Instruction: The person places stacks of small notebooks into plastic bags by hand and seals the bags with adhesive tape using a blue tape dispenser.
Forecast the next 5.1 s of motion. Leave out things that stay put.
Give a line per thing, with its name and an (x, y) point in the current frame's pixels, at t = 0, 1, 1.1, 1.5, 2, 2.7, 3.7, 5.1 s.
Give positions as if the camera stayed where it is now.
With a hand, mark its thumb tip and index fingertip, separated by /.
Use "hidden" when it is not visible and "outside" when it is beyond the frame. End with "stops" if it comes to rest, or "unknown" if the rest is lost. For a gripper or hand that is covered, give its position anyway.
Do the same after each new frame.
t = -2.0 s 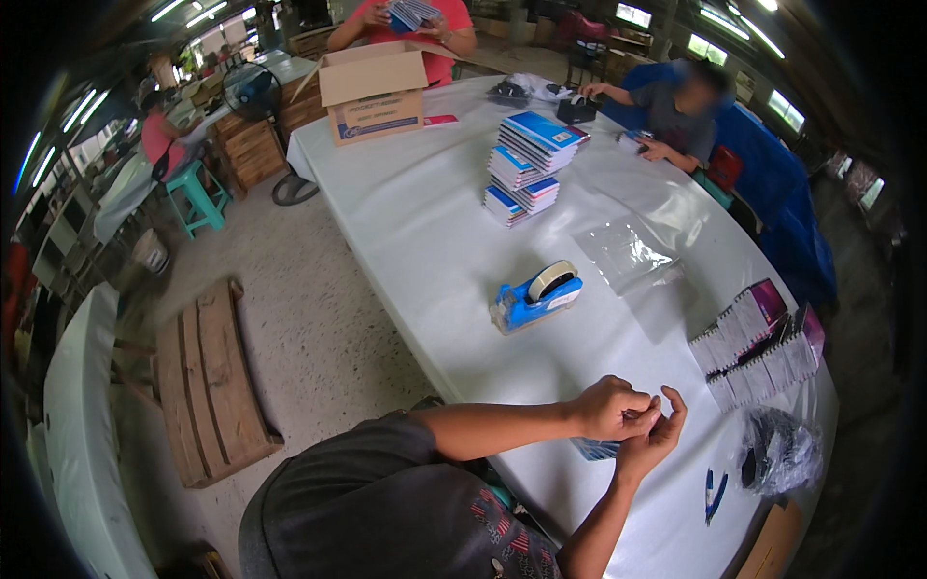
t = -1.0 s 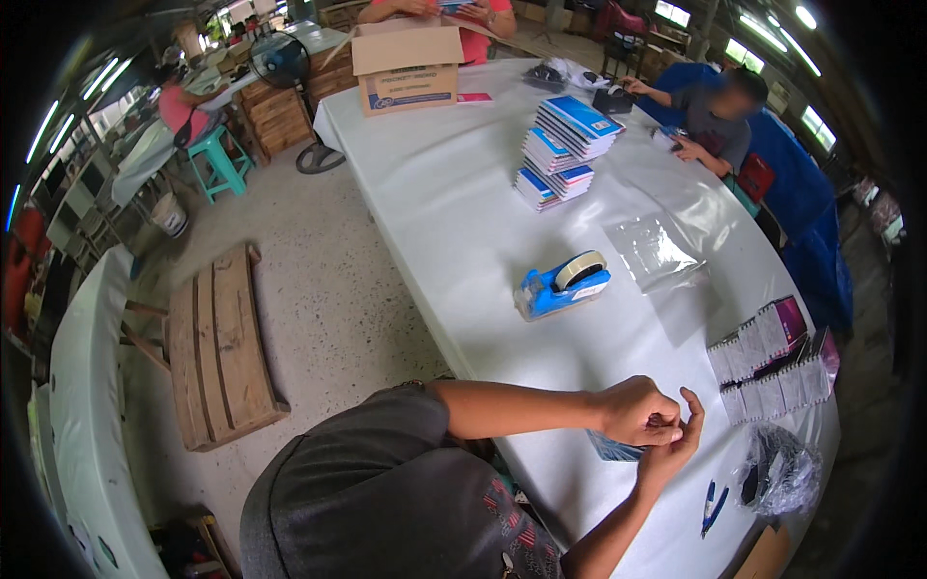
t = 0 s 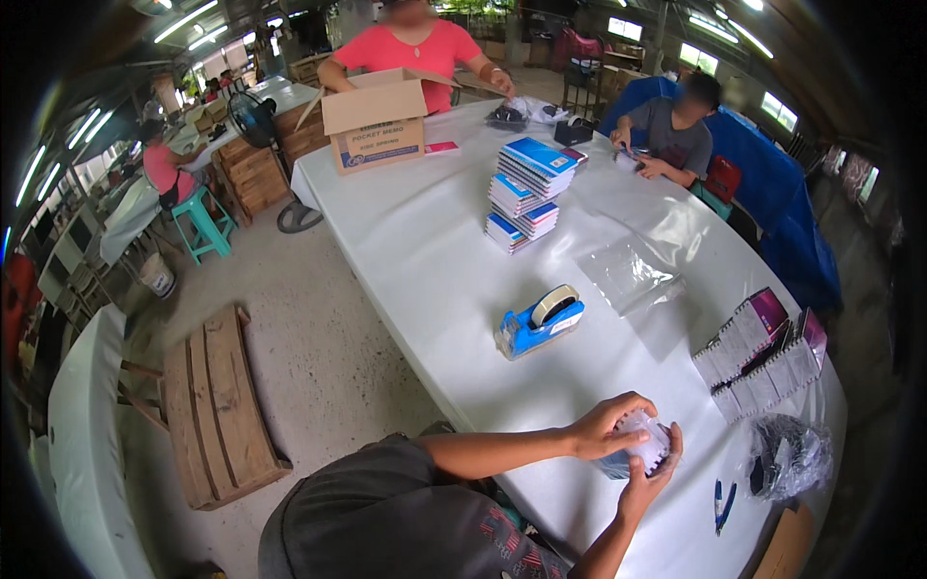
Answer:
left hand: (645, 440)/(650, 412) (620, 370)/(637, 327) (616, 407)/(633, 355) (634, 389)/(637, 368) (641, 411)/(649, 375) (634, 410)/(650, 389) (647, 365)/(650, 350) (641, 421)/(648, 400)
right hand: (634, 455)/(676, 427) (642, 471)/(696, 449) (632, 463)/(682, 442) (717, 467)/(740, 457) (720, 457)/(736, 456) (624, 440)/(683, 433) (633, 439)/(680, 432) (665, 433)/(666, 425)

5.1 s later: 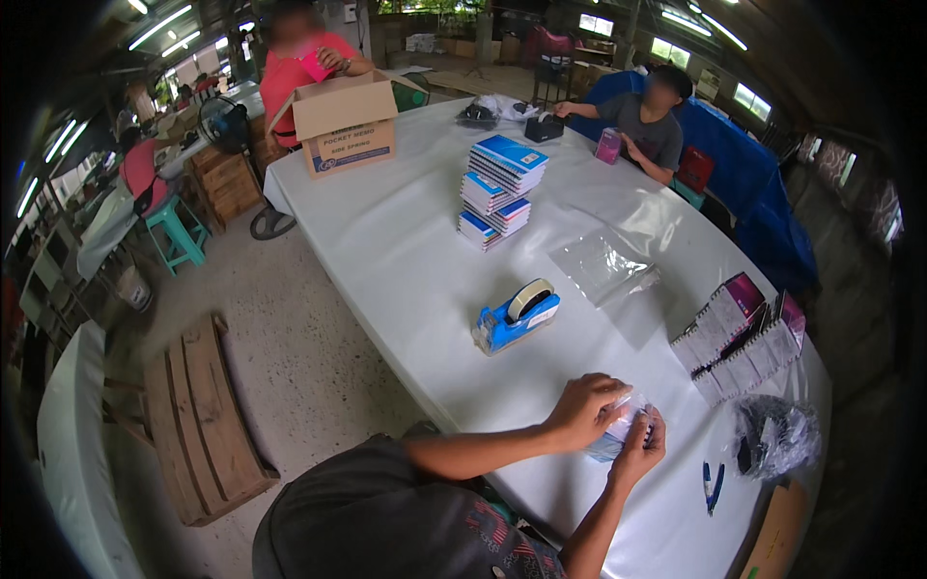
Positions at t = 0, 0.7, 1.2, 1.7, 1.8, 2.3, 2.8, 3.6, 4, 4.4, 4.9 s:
left hand: (619, 405)/(625, 384) (616, 445)/(617, 381) (612, 425)/(614, 390) (613, 426)/(615, 391) (613, 426)/(615, 391) (611, 423)/(611, 387) (589, 428)/(598, 410) (623, 450)/(619, 382) (630, 384)/(624, 391) (625, 403)/(629, 400) (602, 426)/(622, 418)
right hand: (645, 416)/(645, 408) (625, 430)/(654, 413) (636, 425)/(650, 415) (636, 424)/(650, 414) (636, 424)/(650, 414) (635, 421)/(647, 408) (625, 415)/(634, 406) (590, 443)/(625, 418) (587, 446)/(608, 422) (588, 444)/(608, 419) (604, 432)/(658, 408)

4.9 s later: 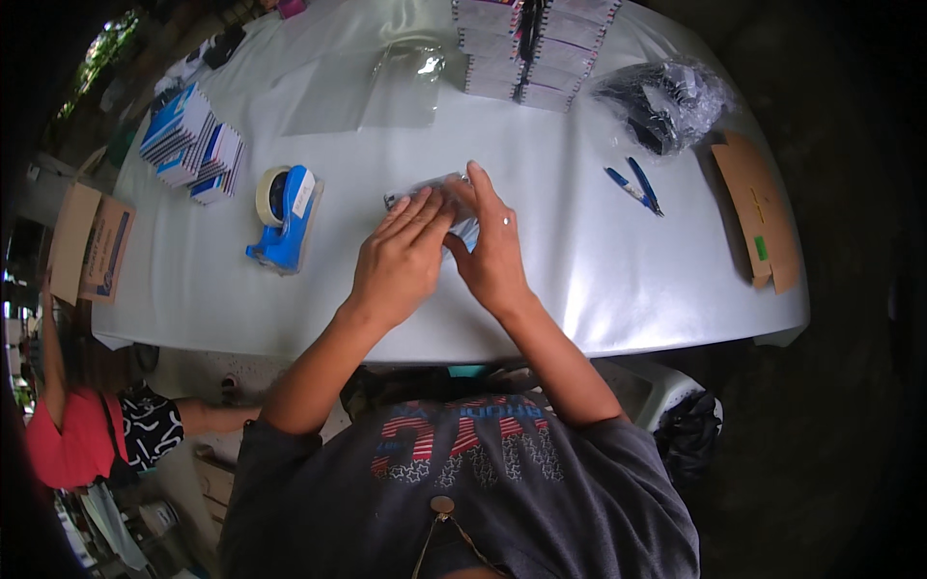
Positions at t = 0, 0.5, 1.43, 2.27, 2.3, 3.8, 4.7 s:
plastic-wrapped notebook stack with blue and purple covers: (435, 210) (436, 216) (435, 195) (432, 190) (433, 189) (284, 310) (169, 247)
blue tape dispenser: (285, 219) (285, 219) (285, 219) (285, 219) (285, 219) (285, 219) (274, 194)
pile of clear plastic sheets: (364, 91) (364, 91) (364, 91) (364, 91) (364, 91) (364, 91) (443, 213)
left hand: (433, 231)/(446, 204) (233, 227)/(223, 220) (231, 214)/(240, 219) (427, 194)/(424, 236) (430, 196)/(426, 237) (279, 347)/(231, 300) (290, 178)/(268, 144)
right hand: (447, 232)/(467, 164) (435, 233)/(430, 219) (431, 207)/(424, 185) (434, 208)/(436, 167) (437, 207)/(439, 165) (391, 156)/(407, 121) (541, 327)/(547, 291)

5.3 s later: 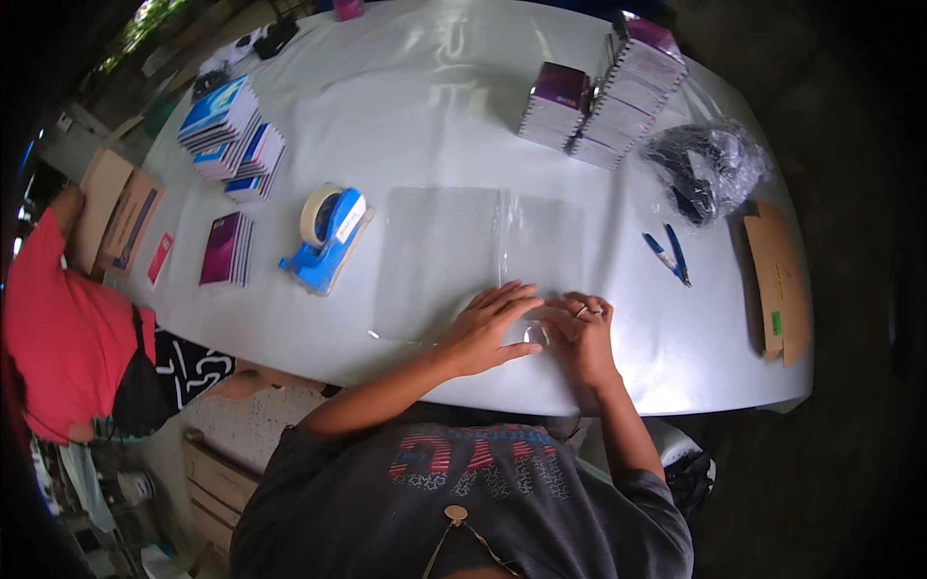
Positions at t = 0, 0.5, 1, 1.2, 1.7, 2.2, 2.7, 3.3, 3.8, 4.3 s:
pile of clear plastic sheets: (481, 266) (483, 271) (483, 271) (498, 262) (376, 114) (330, 115) stops
single clear plastic sheet: hidden (526, 255) (522, 261) (443, 234) (440, 282) (445, 281) (444, 277) (444, 269) (441, 298) (464, 303)
tall stack of purple spiral notebooks: (629, 93) (629, 93) (629, 93) (629, 93) (629, 93) (633, 91) (594, 83) (445, 71) (437, 99) (437, 99)
shorter stack of purple spiral notebooks: (555, 106) (555, 106) (555, 106) (555, 106) (555, 106) (555, 106) (510, 104) (384, 117) stops
left hand: (533, 342)/(537, 302) (520, 308)/(524, 300) (485, 274)/(487, 270) (375, 255)/(385, 254) (429, 347)/(423, 333) (429, 325)/(423, 317) (434, 329)/(428, 319) (432, 322)/(428, 312) (467, 363)/(458, 331) (478, 353)/(447, 298)
right hand: (548, 329)/(547, 317) (581, 313)/(594, 300) (530, 328)/(558, 299) (465, 324)/(474, 287) (450, 158)/(469, 123) (652, 118)/(621, 108) (611, 117)/(588, 106) (488, 94)/(463, 94) (433, 290)/(440, 248) (474, 318)/(481, 264)

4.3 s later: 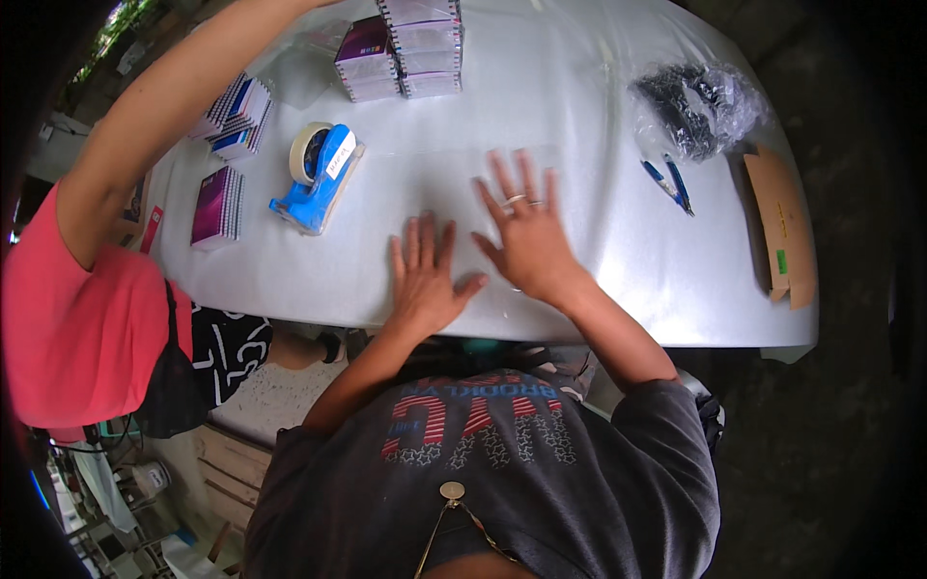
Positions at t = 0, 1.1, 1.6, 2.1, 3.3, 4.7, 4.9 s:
stack of blue spiral notebooks: hidden (214, 74) (269, 47) (482, 207) (492, 222) (477, 214) (478, 214)
left hand: (481, 279)/(445, 224) (189, 70)/(204, 80) (265, 33)/(233, 37) (484, 231)/(450, 156) (489, 267)/(461, 212) (475, 228)/(450, 256) (477, 227)/(443, 257)
right hand: (475, 237)/(479, 181) (415, 212)/(422, 159) (403, 209)/(413, 156) (503, 243)/(508, 157) (495, 270)/(489, 208) (473, 242)/(489, 260) (473, 239)/(490, 261)

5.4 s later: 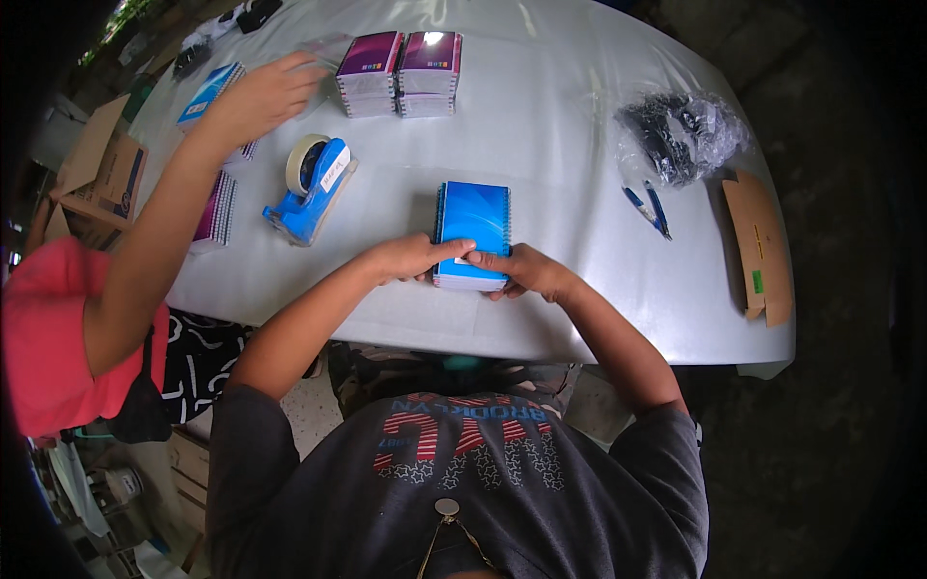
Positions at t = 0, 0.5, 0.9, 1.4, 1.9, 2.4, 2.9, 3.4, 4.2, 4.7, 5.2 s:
single clear plastic sheet: (472, 252) (472, 252) (472, 252) (472, 252) (472, 252) (472, 252) (472, 252) (462, 240) (495, 238) (512, 241) (516, 245)
left hand: (472, 248)/(442, 276) (478, 242)/(442, 271) (473, 246)/(452, 272) (458, 230)/(413, 237) (459, 214)/(449, 191) (466, 239)/(450, 195) (403, 229)/(364, 209) (417, 233)/(407, 212) (371, 234)/(375, 234) (435, 228)/(432, 236) (456, 234)/(452, 240)
right hand: (472, 257)/(482, 279) (475, 250)/(483, 275) (475, 258)/(496, 284) (516, 217)/(528, 238) (509, 235)/(525, 202) (499, 249)/(518, 204) (575, 259)/(603, 238) (533, 260)/(545, 236) (548, 256)/(547, 269) (498, 252)/(505, 261) (487, 251)/(495, 261)

